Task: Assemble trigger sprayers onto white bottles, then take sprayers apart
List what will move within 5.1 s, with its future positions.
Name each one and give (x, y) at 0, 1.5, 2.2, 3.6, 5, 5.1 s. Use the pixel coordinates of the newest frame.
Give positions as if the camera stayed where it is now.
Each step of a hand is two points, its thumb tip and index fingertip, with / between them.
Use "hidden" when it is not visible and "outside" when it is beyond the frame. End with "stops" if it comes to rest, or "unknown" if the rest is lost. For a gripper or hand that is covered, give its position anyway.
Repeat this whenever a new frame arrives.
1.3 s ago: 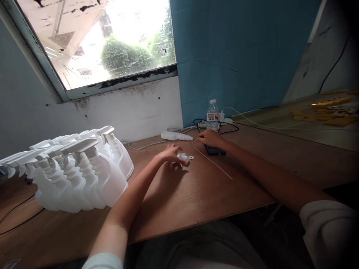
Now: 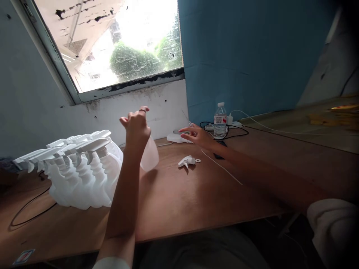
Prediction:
slim metal screwdriver: hidden (191, 136) (192, 112) (258, 48) (182, 107) (192, 108)
white trigger sprayer head: (136, 114) (200, 128) (249, 85) (165, 116) (156, 125) (156, 126)
white plastic bottle: (149, 153) (180, 136) (165, 145) (171, 143) stops
thin white dip tube: hidden hidden (198, 111) hidden (199, 158) (199, 158)
left hand: (144, 125)/(151, 112) (171, 140)/(181, 133) (163, 149)/(168, 142) (164, 112)/(164, 115) (160, 114)/(156, 120) (160, 115)/(156, 120)
right hand: (181, 134)/(179, 132) (194, 133)/(191, 134) (234, 103)/(235, 90) (167, 122)/(175, 120) (193, 90)/(180, 104) (190, 94)/(182, 108)

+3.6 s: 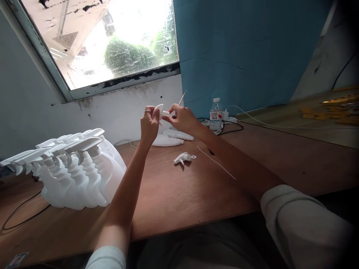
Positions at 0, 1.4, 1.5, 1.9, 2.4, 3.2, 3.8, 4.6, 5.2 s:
slim metal screwdriver: (252, 39) (174, 103) (184, 104) (175, 111) (172, 116) (167, 117) (168, 116) (166, 115) (168, 118)
white trigger sprayer head: (159, 113) (149, 122) (150, 123) (151, 123) (151, 118) (144, 114) (142, 115) (142, 114) (148, 115)
left hand: (158, 109)/(158, 112) (153, 111)/(150, 117) (154, 112)/(150, 117) (154, 111)/(151, 117) (155, 111)/(151, 117) (144, 100)/(142, 109) (141, 99)/(141, 108) (142, 103)/(145, 115) (143, 102)/(146, 112)
right hand: (161, 119)/(169, 116) (184, 85)/(173, 100) (182, 89)/(175, 104) (167, 106)/(169, 114) (165, 113)/(165, 120) (163, 115)/(157, 123) (165, 111)/(158, 119) (165, 113)/(156, 120) (163, 119)/(157, 121)

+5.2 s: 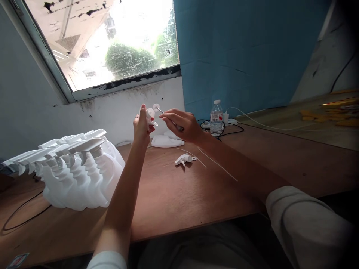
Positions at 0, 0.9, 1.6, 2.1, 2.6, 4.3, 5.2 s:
slim metal screwdriver: (170, 120) (187, 114) (185, 117) (185, 117) (185, 116) (208, 98) hidden
white trigger sprayer head: (150, 117) (163, 154) (176, 155) stops
white trigger sprayer head: hidden (96, 134) (96, 134) (107, 137) (118, 140) (192, 103) (231, 69)
white plastic bottle: hidden (117, 163) (117, 163) (117, 163) (125, 174) (171, 125) (154, 139)
small white ring gasket: (156, 107) (184, 152) hidden hidden hidden hidden hidden
left hand: (146, 103)/(148, 113) (170, 150)/(165, 154) (178, 152)/(179, 151) (136, 135)/(130, 123) (122, 141)/(123, 131) (171, 140)/(169, 123) (160, 142)/(159, 136)
right hand: (165, 120)/(160, 122) (179, 115)/(185, 125) (179, 118)/(185, 127) (179, 119)/(185, 127) (172, 115)/(180, 125) (181, 121)/(184, 102) (214, 90)/(212, 79)

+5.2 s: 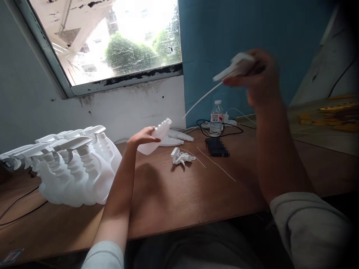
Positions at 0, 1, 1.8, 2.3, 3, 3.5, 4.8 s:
slim metal screwdriver: hidden hidden hidden hidden (192, 105) (187, 112) (186, 110)
white trigger sprayer head: (236, 67) (180, 120) (190, 106) (191, 102) (163, 103) (165, 108) (153, 116)
white plastic bottle: (154, 137) (165, 144) (154, 139) (157, 140) stops
thin white dip tube: (201, 99) hidden (186, 117) (193, 129) hidden hidden (206, 158)
left hand: (160, 140)/(159, 135) (168, 147)/(169, 143) (156, 143)/(158, 138) (164, 113)/(166, 113) (156, 106)/(160, 98) (164, 109)/(164, 100) (155, 106)/(152, 108)
right hand: (218, 88)/(215, 78) (181, 124)/(181, 118) (189, 113)/(192, 105) (188, 113)/(190, 98) (171, 113)/(176, 114) (172, 111)/(178, 115) (182, 92)/(183, 112)

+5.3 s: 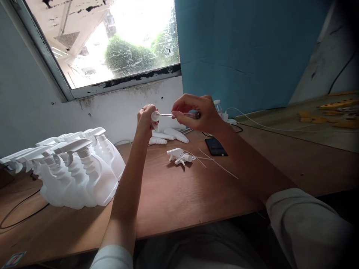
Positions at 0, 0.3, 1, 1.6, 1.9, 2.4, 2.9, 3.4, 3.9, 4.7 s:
slim metal screwdriver: (179, 115) (177, 118) (171, 118) (173, 114) (169, 117) (177, 109) (170, 113) (188, 130) (185, 134) (180, 141)
white trigger sprayer head: (155, 117) (154, 117) (147, 112) (147, 115) (145, 112) (151, 114) (153, 116) (161, 147) (160, 155) (163, 155)
left hand: (156, 109)/(154, 110) (157, 109)/(153, 107) (149, 105)/(144, 105) (151, 104)/(145, 107) (147, 103)/(144, 109) (154, 103)/(150, 110) (157, 106)/(154, 112) (167, 144)/(163, 142) (167, 155)/(164, 151) (173, 151)/(169, 153)
right hand: (172, 113)/(174, 114) (174, 118)/(172, 121) (172, 116)/(164, 121) (172, 105)/(170, 117) (170, 111)/(165, 120) (176, 98)/(175, 110) (173, 107)/(171, 110) (185, 127)/(186, 128) unknown

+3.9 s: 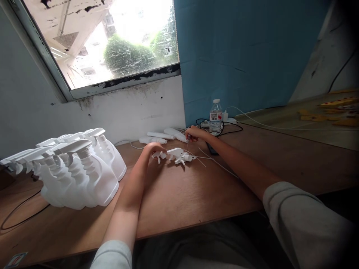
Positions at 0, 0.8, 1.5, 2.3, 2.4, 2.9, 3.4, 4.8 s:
slim metal screwdriver: (185, 134) (180, 141) (182, 141) (192, 113) (188, 113) (199, 104) (214, 92) hidden
white trigger sprayer with dip tube: (77, 146) (77, 146) (77, 146) (105, 136) (123, 129) (200, 69) (202, 67) hidden
white plastic bottle: (101, 180) (101, 180) (101, 180) (114, 172) (133, 166) (176, 129) (169, 132) (151, 137)
left hand: (167, 154)/(164, 151) (173, 150)/(169, 153) (163, 139)/(160, 141) (110, 137)/(112, 130) (127, 130)/(131, 123) (182, 117)/(172, 81) (175, 139)/(170, 127) (152, 135)/(158, 130)

